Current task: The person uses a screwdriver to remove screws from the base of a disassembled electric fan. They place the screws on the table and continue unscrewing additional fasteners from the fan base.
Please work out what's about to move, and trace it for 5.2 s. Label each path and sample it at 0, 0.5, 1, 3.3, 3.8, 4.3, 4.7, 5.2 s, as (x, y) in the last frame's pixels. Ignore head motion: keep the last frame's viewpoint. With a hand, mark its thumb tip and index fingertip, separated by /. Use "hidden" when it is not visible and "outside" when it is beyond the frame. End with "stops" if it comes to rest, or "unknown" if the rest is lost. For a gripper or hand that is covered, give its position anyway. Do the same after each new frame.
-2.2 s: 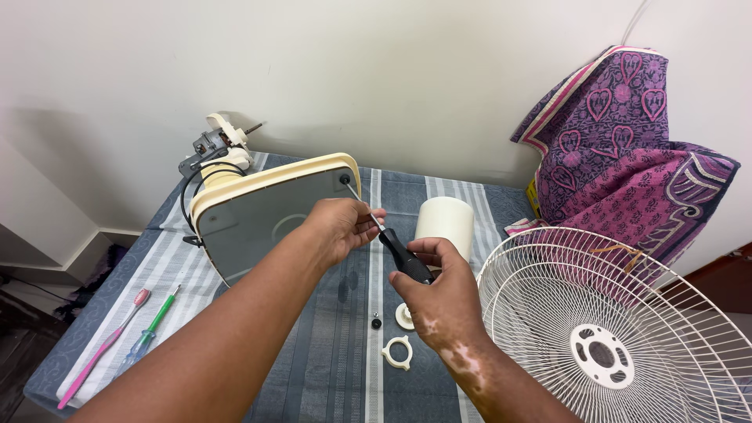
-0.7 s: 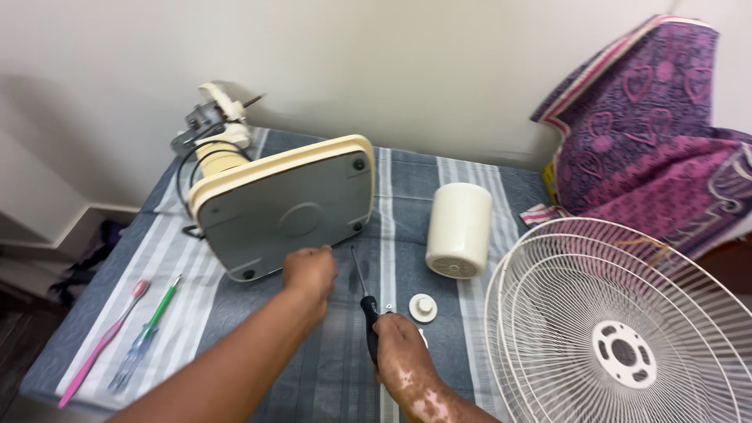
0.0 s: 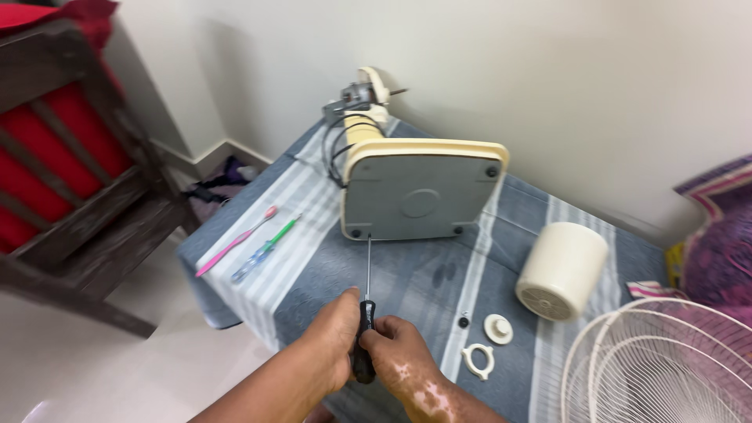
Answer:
black-handled screwdriver: (367, 310) (300, 313) (294, 269) (289, 239) stops
left hand: (350, 292)/(369, 317) (282, 292)/(302, 315) (280, 252)/(296, 276) unknown
right hand: (366, 338)/(361, 338) (292, 341)/(301, 336) (281, 288)/(293, 292) (427, 310)/(425, 310) (440, 318)/(437, 316) (447, 310)/(445, 309) (478, 261)/(468, 259) (493, 220)/(485, 218)

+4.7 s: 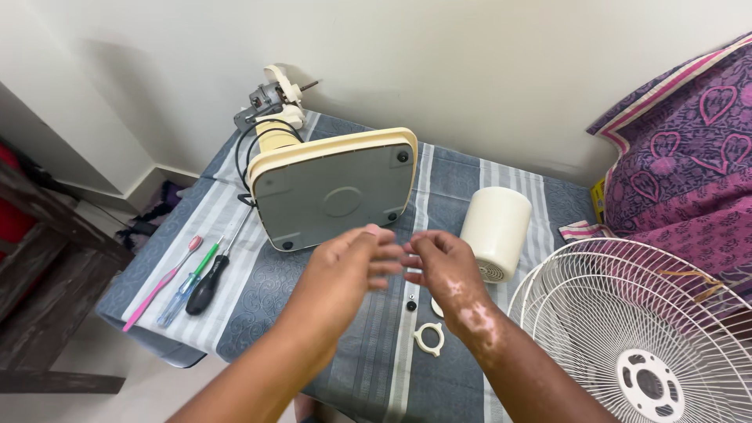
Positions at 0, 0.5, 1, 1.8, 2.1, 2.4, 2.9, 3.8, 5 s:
left hand: (377, 235)/(399, 242) (375, 177)/(387, 187) (392, 169)/(399, 168) (391, 168)/(403, 172) (390, 168)/(402, 172) (390, 168)/(402, 172) (390, 168)/(402, 173) (387, 171)/(401, 175) (394, 174)/(401, 173)
right hand: (415, 242)/(409, 241) (422, 200)/(418, 198) (417, 175)/(413, 173) (401, 163)/(407, 171) (400, 168)/(410, 167) (400, 168)/(412, 172) (402, 163)/(407, 172) (397, 168)/(412, 169) (408, 169)/(411, 167)

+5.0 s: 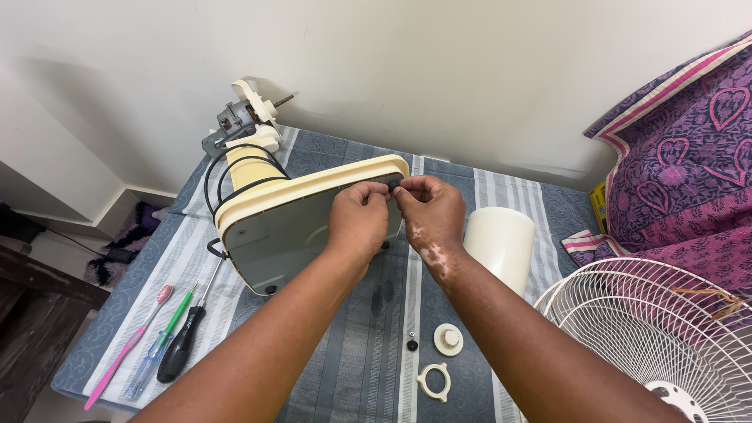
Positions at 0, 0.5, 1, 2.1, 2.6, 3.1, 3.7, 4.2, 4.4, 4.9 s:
black-handled screwdriver: (196, 315) (196, 315) (196, 315) (196, 315) (196, 315) (196, 315) (196, 315) (215, 302) (213, 308) (233, 305)
left hand: (381, 195)/(389, 192) (381, 195)/(390, 192) (381, 195)/(391, 191) (374, 191)/(384, 188) (373, 190)/(381, 188) (324, 217)/(333, 217) (209, 274)/(221, 271) (213, 302)/(205, 295) (214, 309)/(210, 301) (239, 311)/(225, 302)
right hand: (396, 189)/(398, 185) (398, 189)/(397, 182) (397, 188)/(398, 182) (398, 184)/(398, 175) (397, 184)/(399, 178) (365, 223)/(360, 230) (255, 274)/(252, 282) (226, 302)/(229, 311) (227, 309)/(229, 320) (235, 314)/(233, 320)

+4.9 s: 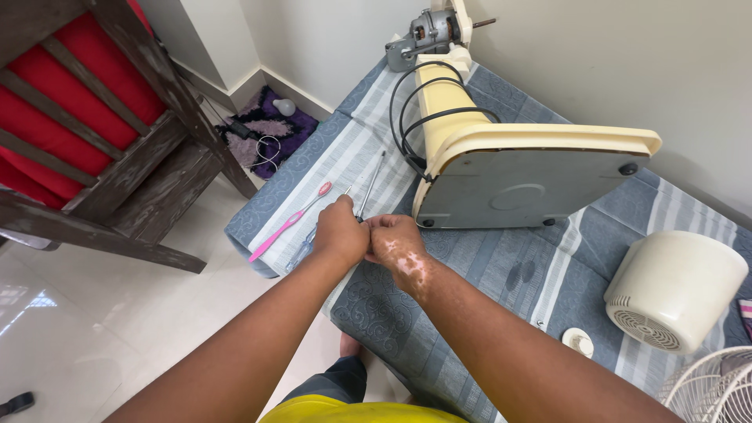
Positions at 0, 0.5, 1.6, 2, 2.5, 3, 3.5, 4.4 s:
black-handled screwdriver: (360, 217) (395, 242) (698, 362) (694, 330) (680, 319) (676, 315) (691, 305) (682, 299)
left hand: (361, 225)/(349, 211) (383, 210)/(380, 221) (585, 237)/(575, 243) (584, 221)/(573, 226) (584, 222)/(573, 229) (584, 220)/(575, 228) (585, 203)/(576, 214) (596, 196)/(581, 211)
right hand: (364, 227)/(358, 232) (383, 239)/(390, 236) (580, 300)/(539, 310) (587, 283)/(544, 295) (578, 278)/(536, 292) (588, 284)/(541, 290) (561, 276)/(559, 282) (566, 264)/(555, 284)

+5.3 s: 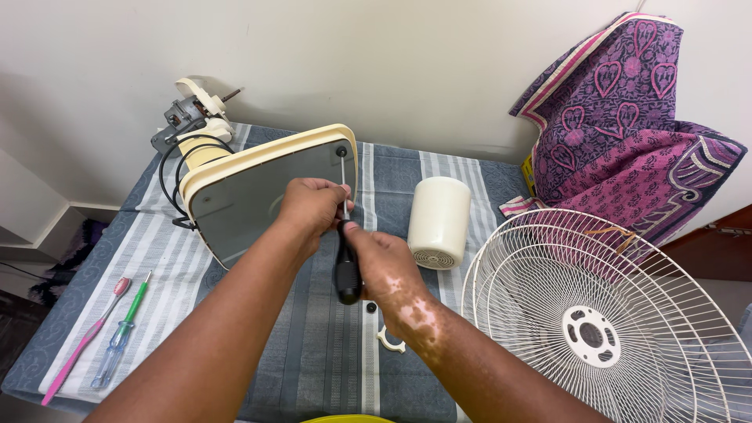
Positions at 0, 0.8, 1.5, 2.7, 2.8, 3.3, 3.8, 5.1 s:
left hand: (349, 186)/(349, 195) (352, 180)/(351, 193) (345, 176)/(351, 189) (328, 144)/(325, 133) (328, 144)/(324, 132) (318, 150)/(315, 138) stops
right hand: (348, 231)/(345, 256) (345, 220)/(343, 248) (349, 224)/(340, 246) (358, 224)/(347, 248) (356, 225)/(346, 248) (344, 236)/(335, 262) (341, 237)/(329, 263) (340, 233)/(334, 246)

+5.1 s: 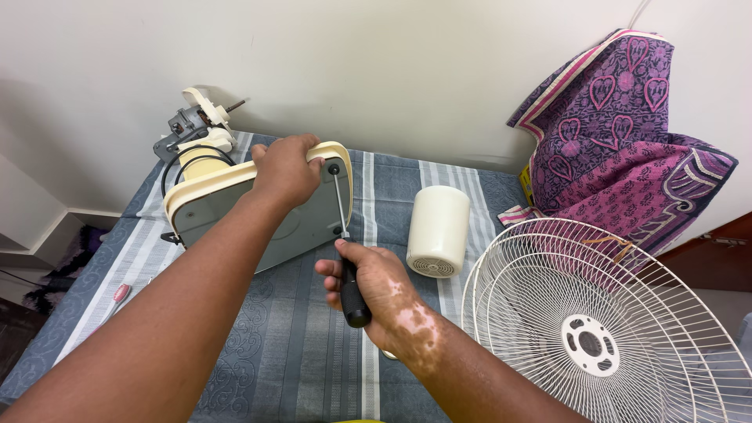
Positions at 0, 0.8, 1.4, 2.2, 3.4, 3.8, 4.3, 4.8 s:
right hand: (342, 242)/(336, 255) (333, 252)/(337, 254) (340, 240)/(339, 259) (337, 229)/(337, 248) (345, 221)/(331, 234) (341, 217)/(331, 226) (326, 211)/(322, 221) (324, 213)/(325, 220)

